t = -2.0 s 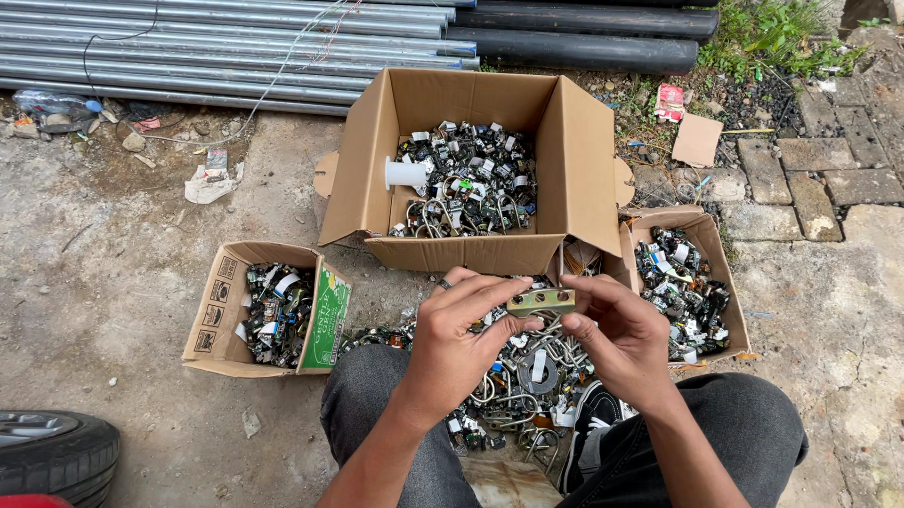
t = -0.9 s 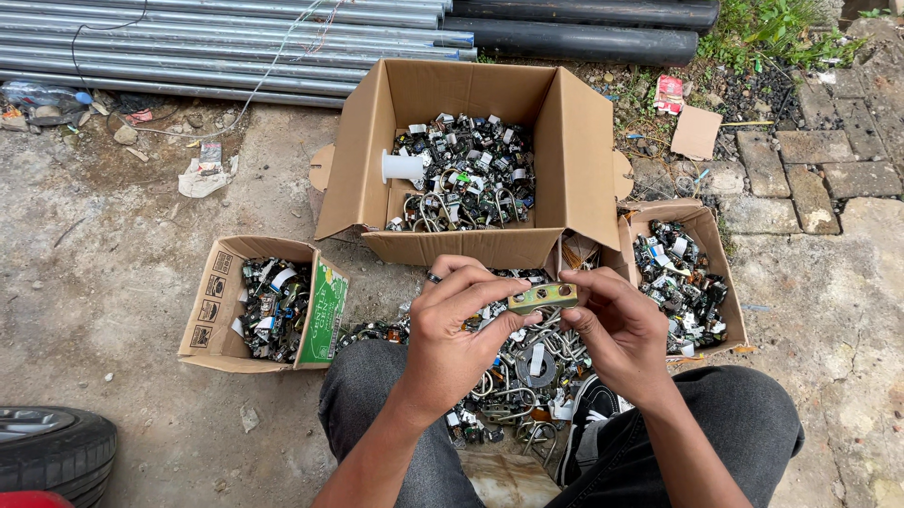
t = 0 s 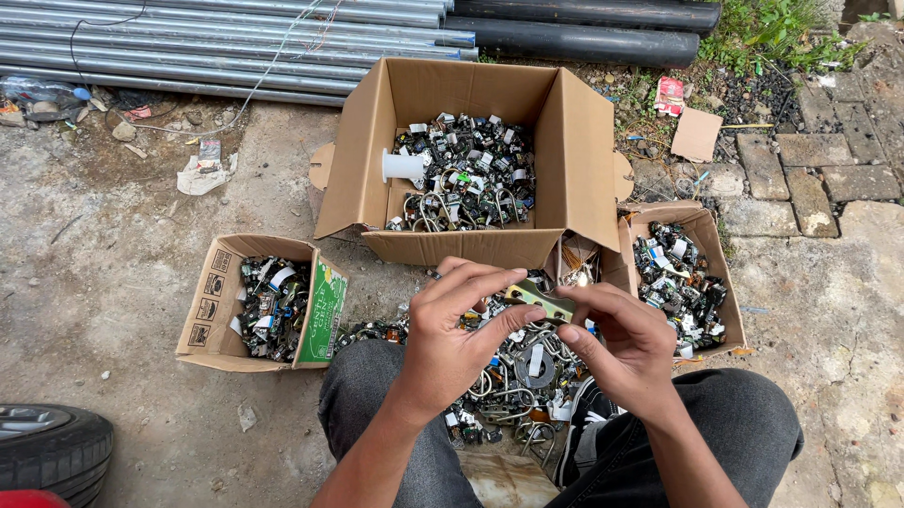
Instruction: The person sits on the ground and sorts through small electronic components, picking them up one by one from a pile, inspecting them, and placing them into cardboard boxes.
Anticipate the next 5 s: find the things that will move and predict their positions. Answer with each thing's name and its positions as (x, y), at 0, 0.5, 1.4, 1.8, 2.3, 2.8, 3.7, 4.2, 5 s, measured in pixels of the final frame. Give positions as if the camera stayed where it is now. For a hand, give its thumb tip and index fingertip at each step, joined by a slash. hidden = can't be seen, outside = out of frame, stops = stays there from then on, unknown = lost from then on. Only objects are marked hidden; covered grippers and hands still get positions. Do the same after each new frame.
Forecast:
brass-colored metal bracket with three holes: (541, 301) (552, 317) (545, 321) (537, 326) (538, 316) (538, 309) (540, 308) (537, 315) (519, 315)
left hand: (538, 305)/(525, 275) (544, 335)/(537, 301) (551, 341)/(539, 305) (555, 353)/(544, 297) (543, 325)/(541, 290) (543, 330)/(535, 294) (538, 315)/(537, 295) (541, 321)/(537, 300) (518, 323)/(534, 301)
right hand: (560, 326)/(562, 292) (589, 319)/(558, 306) (553, 336)/(543, 294) (547, 340)/(525, 311) (540, 349)/(554, 276) (563, 322)/(570, 290) (562, 313)/(567, 286) (556, 318)/(559, 287) (533, 313)/(531, 292)

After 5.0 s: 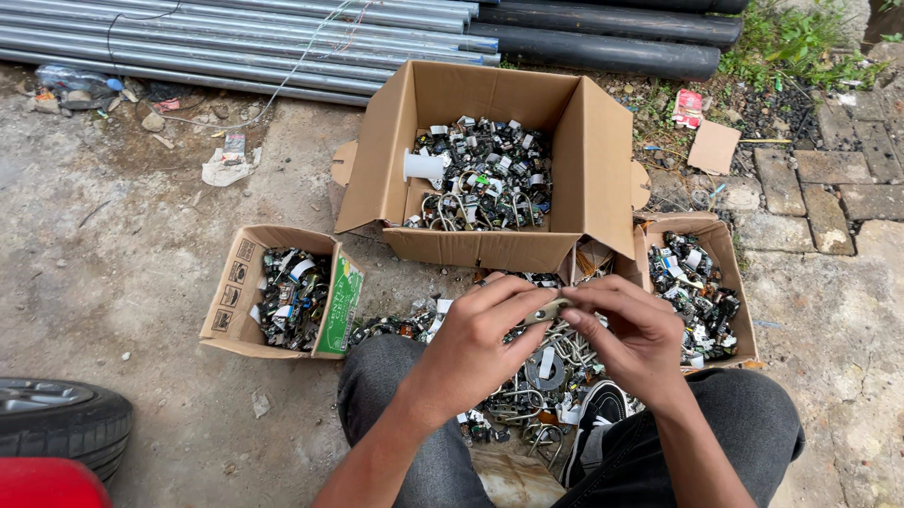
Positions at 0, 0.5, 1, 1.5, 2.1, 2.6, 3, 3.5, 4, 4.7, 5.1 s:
brass-colored metal bracket with three holes: (548, 310) (437, 297) (292, 291) hidden hidden hidden hidden hidden hidden hidden hidden
left hand: (546, 318)/(565, 297) (424, 309)/(434, 290) (295, 301)/(292, 286) (296, 311)/(299, 305) (294, 304)/(288, 293) (417, 323)/(422, 301) (536, 343)/(542, 331) (514, 280)/(518, 276) (497, 294)/(503, 287) (503, 289)/(504, 282) (497, 293)/(499, 274)
right hand: (561, 309)/(560, 288) (455, 302)/(449, 275) (301, 289)/(293, 275) (324, 289)/(316, 290) (306, 285)/(305, 281) (434, 310)/(434, 306) (548, 339)/(547, 336) (558, 326)/(553, 324) (546, 323)/(542, 313) (543, 310)/(541, 300) (538, 326)/(537, 318)

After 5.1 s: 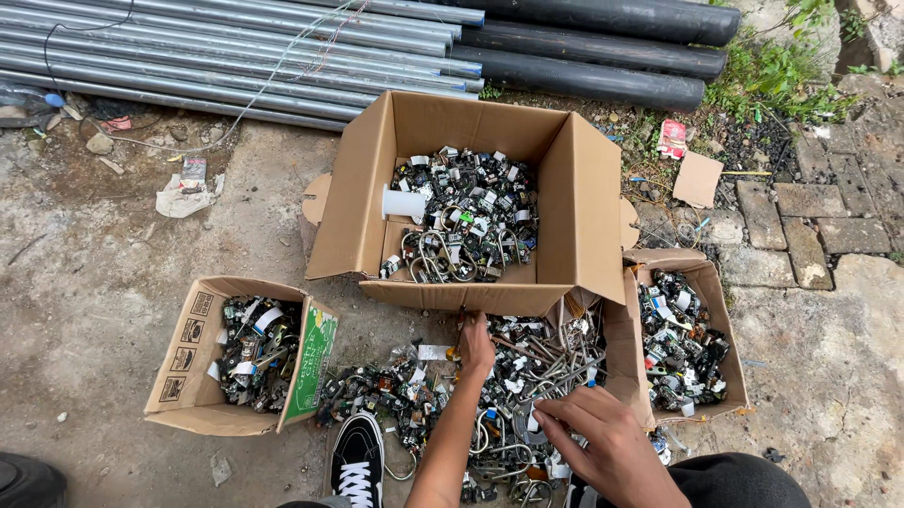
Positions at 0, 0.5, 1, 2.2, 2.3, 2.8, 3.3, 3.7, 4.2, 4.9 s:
small circuit module with white ribbon cable: hidden (481, 335) (554, 395) outside outside outside outside outside outside outside
left hand: (483, 336)/(485, 315) (482, 353)/(479, 348) (557, 400)/(551, 371) outside outside/(519, 507) outside outside outside outside/(519, 505) outside/(506, 492)
right hand: (538, 421)/(537, 410) (531, 420)/(528, 409) (564, 442)/(559, 427) outside outside/(573, 507) (580, 494)/(560, 478) outside/(572, 493) outside outside outside/(571, 502)

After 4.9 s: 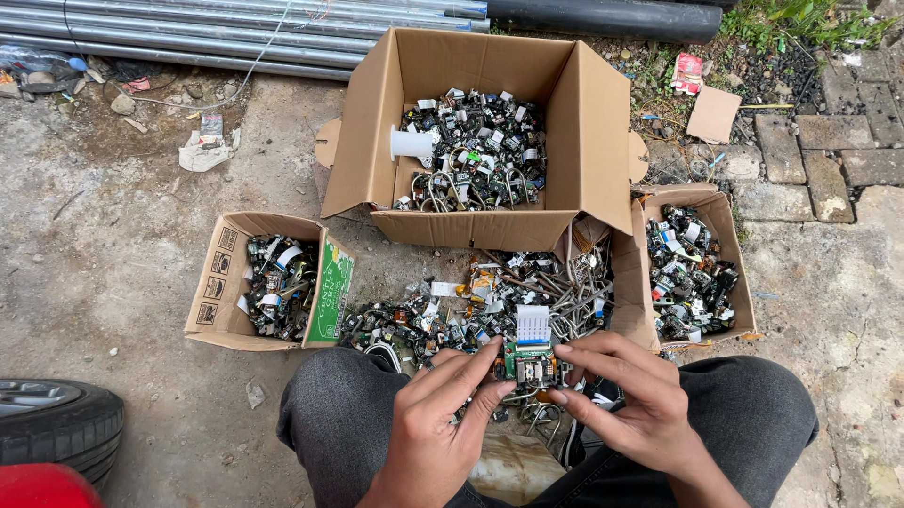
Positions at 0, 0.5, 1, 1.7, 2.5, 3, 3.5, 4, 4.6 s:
small circuit module with white ribbon cable: (533, 365) (533, 362) (533, 352) (540, 365) (559, 313) (539, 317) (543, 326) (536, 330) (553, 322)
left hand: (508, 382)/(499, 338) (510, 377)/(501, 334) (515, 378)/(501, 334) (516, 357)/(523, 374) (550, 330)/(527, 350) (525, 296)/(507, 335) (526, 303)/(491, 340) (523, 298)/(496, 333) (526, 304)/(493, 343)
right hand: (553, 396)/(559, 350) (553, 389)/(558, 347) (552, 377)/(555, 334) (565, 354)/(561, 307) (586, 301)/(573, 299) (554, 355)/(577, 261) (587, 331)/(561, 314) (558, 356)/(561, 341) (589, 322)/(581, 302)

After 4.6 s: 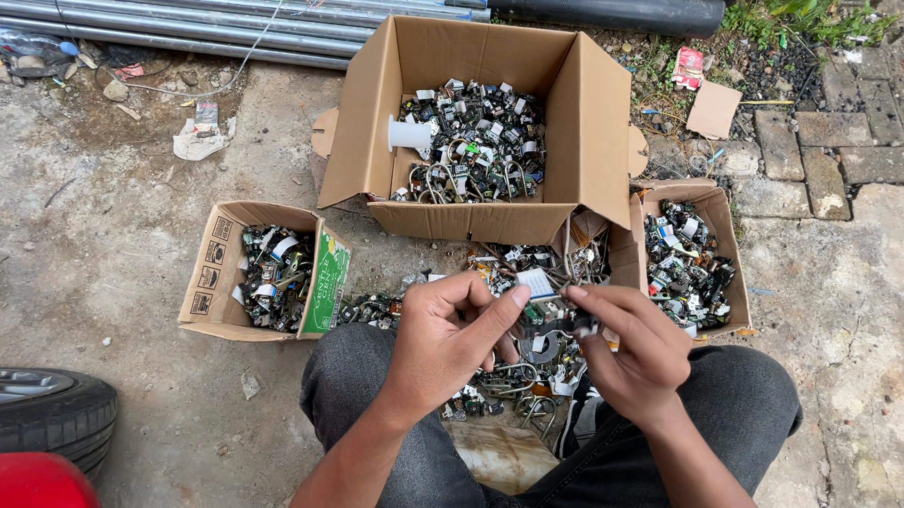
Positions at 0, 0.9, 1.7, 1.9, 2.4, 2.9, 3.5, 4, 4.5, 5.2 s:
small circuit module with white ribbon cable: (552, 315) (557, 273) (465, 163) (461, 151) (471, 137) (479, 141) hidden hidden hidden hidden
left hand: (526, 295)/(491, 335) (517, 281)/(505, 304) (452, 174)/(454, 154) (454, 162)/(453, 149) (458, 182)/(461, 184) (453, 173)/(456, 173) (455, 181)/(461, 174) (431, 268)/(444, 262) (415, 291)/(422, 290) (406, 296)/(411, 291)
right hand: (588, 315)/(580, 294) (582, 265)/(569, 259) (481, 173)/(474, 135) (475, 160)/(466, 131) (466, 145)/(472, 130) (472, 148)/(474, 133) (463, 164)/(460, 161) (461, 251)/(464, 252) (446, 299)/(448, 300) (400, 281)/(405, 288)

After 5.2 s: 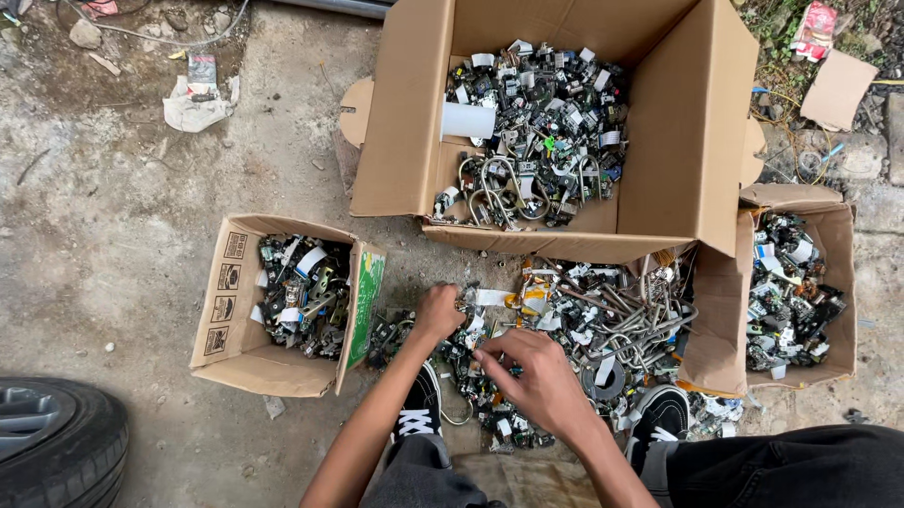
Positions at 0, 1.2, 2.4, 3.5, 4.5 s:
small black and silver module with orange flex cable: (463, 303) outside outside outside (816, 498)
left hand: (451, 316)/(456, 310) outside outside outside outside
right hand: (477, 356)/(478, 357) outside outside outside/(836, 491) (794, 501)/(819, 446)

